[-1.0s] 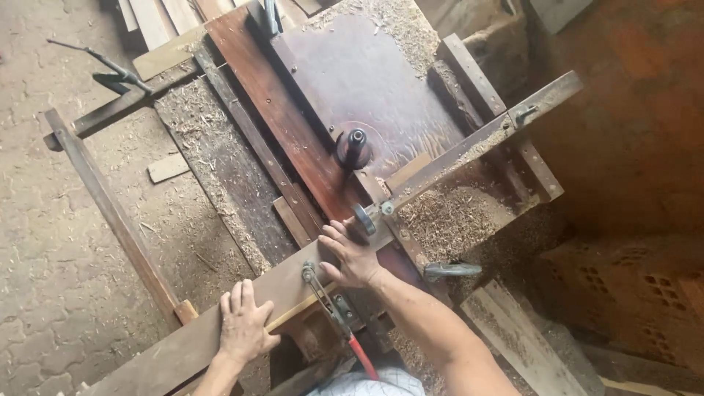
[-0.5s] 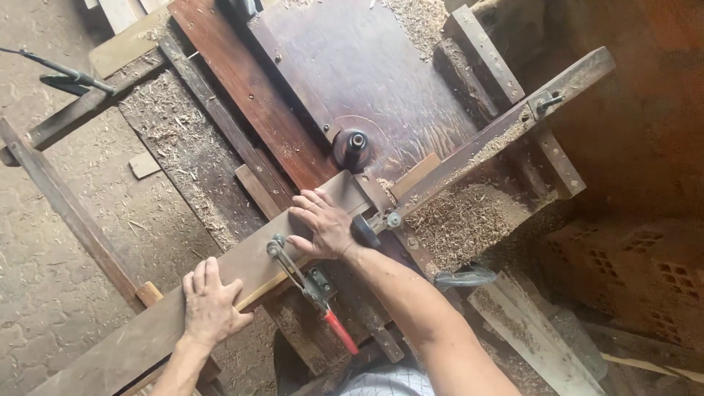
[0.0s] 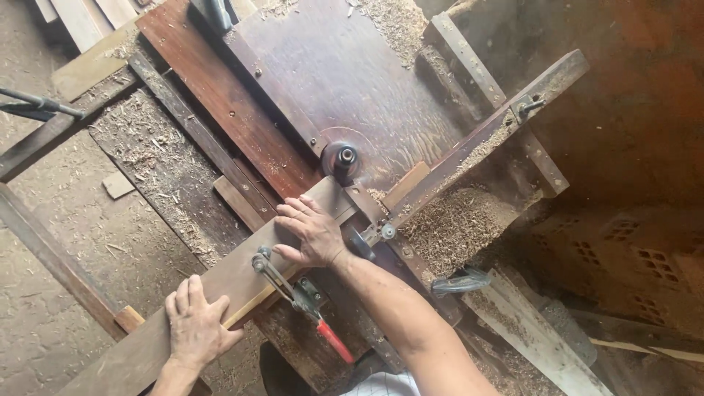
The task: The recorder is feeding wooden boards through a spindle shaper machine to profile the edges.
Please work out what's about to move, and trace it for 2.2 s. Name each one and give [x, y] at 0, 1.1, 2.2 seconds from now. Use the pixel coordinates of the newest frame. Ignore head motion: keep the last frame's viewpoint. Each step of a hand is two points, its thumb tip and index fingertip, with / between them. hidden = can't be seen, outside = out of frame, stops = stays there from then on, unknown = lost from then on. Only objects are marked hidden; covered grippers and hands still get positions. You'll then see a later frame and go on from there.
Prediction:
long light wooden board: [204, 299] [205, 278] [202, 259]
sliding wooden carriage with red-handled toggle clamp: [288, 293] [277, 283] [267, 268]
left hand: [241, 331]/[227, 300] [230, 322]/[217, 289] [219, 308]/[206, 273]
right hand: [275, 249]/[277, 217] [267, 234]/[272, 207] [257, 219]/[262, 192]

